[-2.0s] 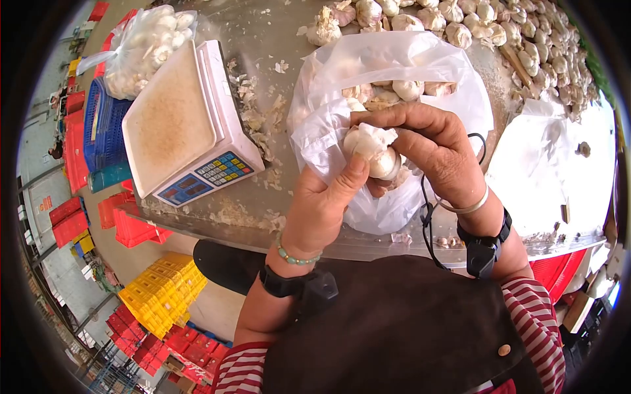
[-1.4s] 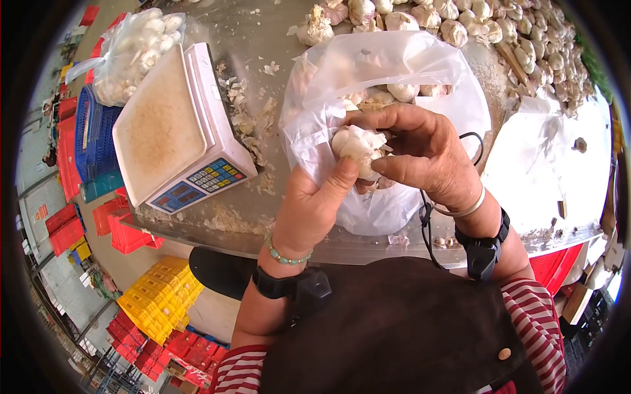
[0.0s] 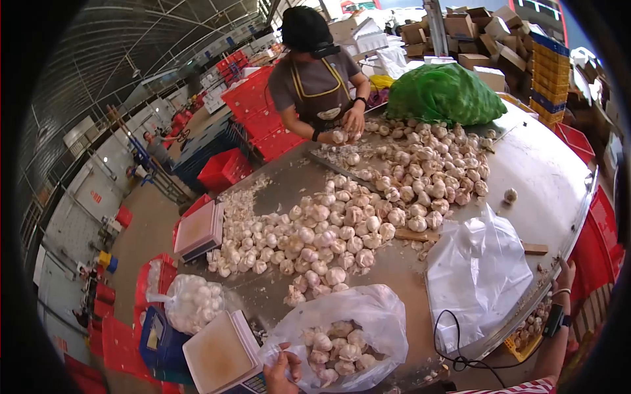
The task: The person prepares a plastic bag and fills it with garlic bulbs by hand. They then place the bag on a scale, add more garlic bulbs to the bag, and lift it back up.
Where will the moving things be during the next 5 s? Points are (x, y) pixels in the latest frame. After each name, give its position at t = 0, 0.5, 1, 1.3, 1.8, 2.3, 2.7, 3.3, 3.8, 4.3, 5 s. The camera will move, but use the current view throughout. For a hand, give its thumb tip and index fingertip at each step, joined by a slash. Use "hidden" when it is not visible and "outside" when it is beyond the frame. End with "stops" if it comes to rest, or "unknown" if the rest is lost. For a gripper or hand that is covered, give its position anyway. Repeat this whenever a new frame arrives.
translucent plastic bag with handles: (337, 340) (311, 351) (308, 337) (306, 337) (303, 346) (295, 351) (289, 343) (303, 335) (302, 333) (302, 337) (292, 333)
garlic bulb: hidden (357, 262) (371, 259) (328, 276) (333, 266) (305, 342) hidden hidden hidden hidden hidden
garlic bulb: hidden hidden hidden hidden hidden hidden (320, 269) (337, 269) (332, 276) hidden hidden
left hand: (280, 354)/(295, 358) outside/(215, 387) (238, 370)/(243, 356) (237, 371)/(244, 357) (235, 381)/(240, 364) (234, 382)/(229, 353) (220, 381)/(219, 357) (229, 364)/(231, 348) (231, 362)/(233, 345) (234, 369)/(235, 350) (234, 359)/(234, 335)
right hand: (560, 255)/(560, 254) (362, 270)/(357, 262) (364, 250)/(360, 251) (334, 278)/(334, 272) (333, 272)/(332, 262) (306, 341)/(306, 336) (320, 279)/(314, 272) (339, 267)/(334, 260) (332, 279)/(332, 275) (346, 279)/(343, 267) (317, 289)/(313, 279)

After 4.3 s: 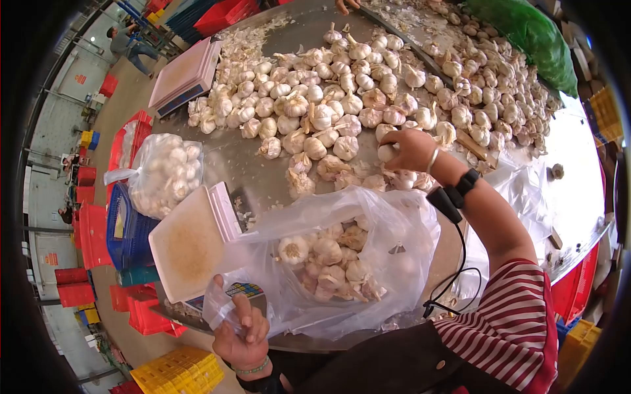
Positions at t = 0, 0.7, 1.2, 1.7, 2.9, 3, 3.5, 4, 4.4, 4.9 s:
translucent plastic bag with handles: (330, 261) (319, 256) (309, 223) (320, 229) (349, 278) (349, 279) (361, 276) (377, 283) (369, 270) (361, 247)
empty white plastic bag: (518, 197) (518, 197) (518, 197) (518, 197) (518, 197) (518, 197) (513, 195) (515, 236) (519, 208) (519, 208)
garlic bulb: hidden hidden hidden (367, 140) (307, 264) (328, 267) hidden hidden hidden hidden
left hand: (220, 322)/(216, 274) (222, 318)/(217, 253) (297, 279)/(310, 224) (276, 290)/(287, 256) (233, 356)/(220, 303) (232, 355)/(221, 305) (239, 357)/(229, 312) (276, 360)/(263, 305) (265, 343)/(257, 296) (265, 290)/(261, 265)
right hand: (390, 168)/(388, 149) (355, 175)/(350, 157) (375, 149)/(368, 143) (364, 121)/(358, 123) (326, 294)/(301, 265) (338, 275)/(320, 245) (486, 212)/(504, 185) (506, 265)/(514, 242) (479, 187)/(480, 170) (447, 144)/(440, 130)

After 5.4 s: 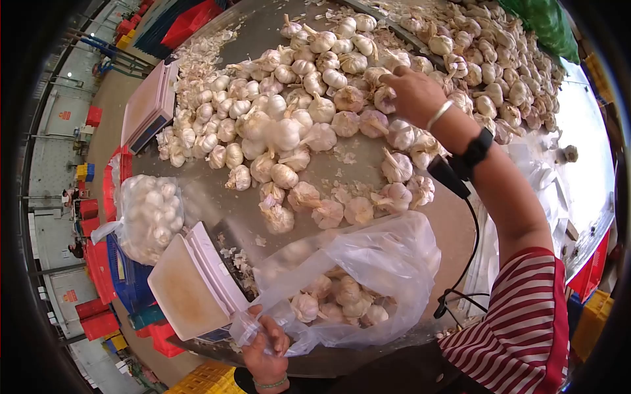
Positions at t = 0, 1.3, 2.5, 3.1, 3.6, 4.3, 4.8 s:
translucent plastic bag with handles: (345, 286) (322, 318) (324, 320) (315, 317) (320, 321) (328, 322) (320, 316)
garlic bulb: (386, 98) (313, 374) hidden hidden hidden hidden hidden
garlic bulb: hidden hidden hidden (341, 115) (349, 245) (323, 327) hidden
left hand: (257, 335)/(257, 306) outside/(211, 375) (206, 393)/(201, 358) (213, 375)/(218, 342) outside/(224, 371) outside (198, 387)/(191, 376)
right hand: (392, 98)/(386, 81) (311, 389)/(295, 360) (357, 153)/(358, 134) (341, 149)/(331, 126) (350, 247)/(326, 216) (318, 335)/(293, 305) (327, 379)/(310, 363)

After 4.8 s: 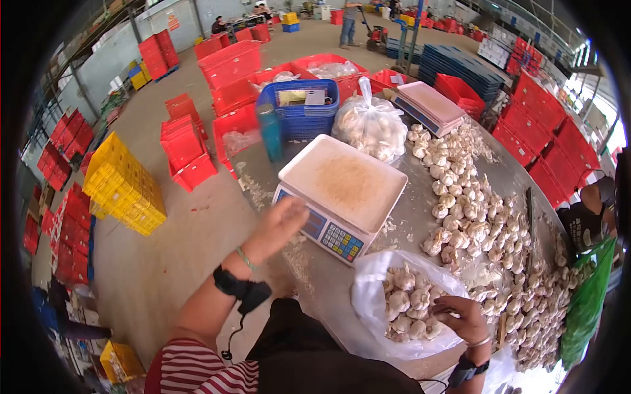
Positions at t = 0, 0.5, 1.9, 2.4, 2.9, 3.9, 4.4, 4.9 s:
translucent plastic bag with handles: (409, 303) (409, 303) (409, 303) (409, 303) (421, 299) (421, 294) (412, 292) (414, 293)
knotted bag of garlic: (370, 128) (373, 129) (384, 126) stops
garlic bulb: hidden hidden hidden hidden hidden (486, 263) (486, 279) (484, 303)
garlic bulb: hidden hidden hidden hidden hidden (466, 220) (458, 219) (497, 271)
left hand: (308, 215)/(306, 203) (355, 137)/(359, 117) (373, 121)/(379, 109) (374, 215)/(401, 201) (384, 298)/(378, 285) (351, 242)/(356, 250) (357, 236)/(361, 240) (387, 241)/(390, 226)
right hand: (436, 317)/(438, 302) (440, 304)/(448, 300) (407, 299)/(416, 294) (414, 338)/(426, 336) (457, 330)/(465, 320) (495, 255)/(486, 249) (448, 241)/(451, 231) (490, 290)/(497, 262)

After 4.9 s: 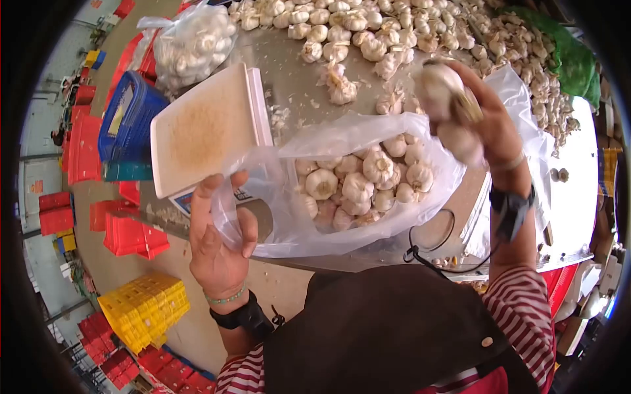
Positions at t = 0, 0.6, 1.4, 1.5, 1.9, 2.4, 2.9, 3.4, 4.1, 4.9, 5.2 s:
translucent plastic bag with handles: (350, 185) (372, 188) (393, 168) (391, 169) (375, 178) (371, 196) (368, 215) (382, 194) (384, 178) (369, 162) (374, 171)
garlic bulb: hidden hidden (439, 105) (437, 109) (473, 100) (409, 104) (439, 179) hidden hidden hidden hidden
left hand: (202, 229)/(217, 174) (184, 296)/(198, 211) (196, 273)/(210, 193) (196, 271)/(210, 194) (195, 271)/(217, 193) (215, 317)/(225, 231) (216, 335)/(222, 249) (196, 321)/(201, 236) (194, 241)/(214, 188) (204, 221)/(219, 193) (222, 251)/(237, 215)
right hand: (453, 115)/(431, 63) (422, 166)/(426, 144) (443, 116)/(436, 104) (441, 118)/(435, 104) (474, 89)/(461, 86) (412, 112)/(410, 96) (443, 200)/(435, 158) (417, 129)/(410, 117) (375, 120)/(375, 104) (391, 63)/(391, 56) (395, 72)/(395, 60)

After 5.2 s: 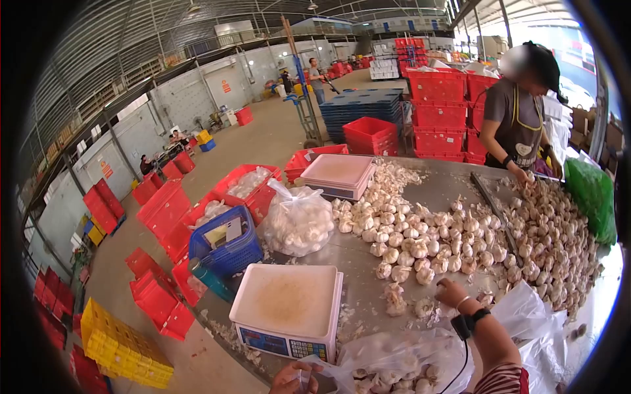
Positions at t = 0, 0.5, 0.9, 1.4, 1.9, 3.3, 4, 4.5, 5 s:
translucent plastic bag with handles: (399, 364) outside outside (377, 387) (485, 385) outside outside outside outside
left hand: (292, 378)/(306, 365) outside unknown
right hand: (437, 295)/(439, 285) (364, 388)/(345, 369) unknown

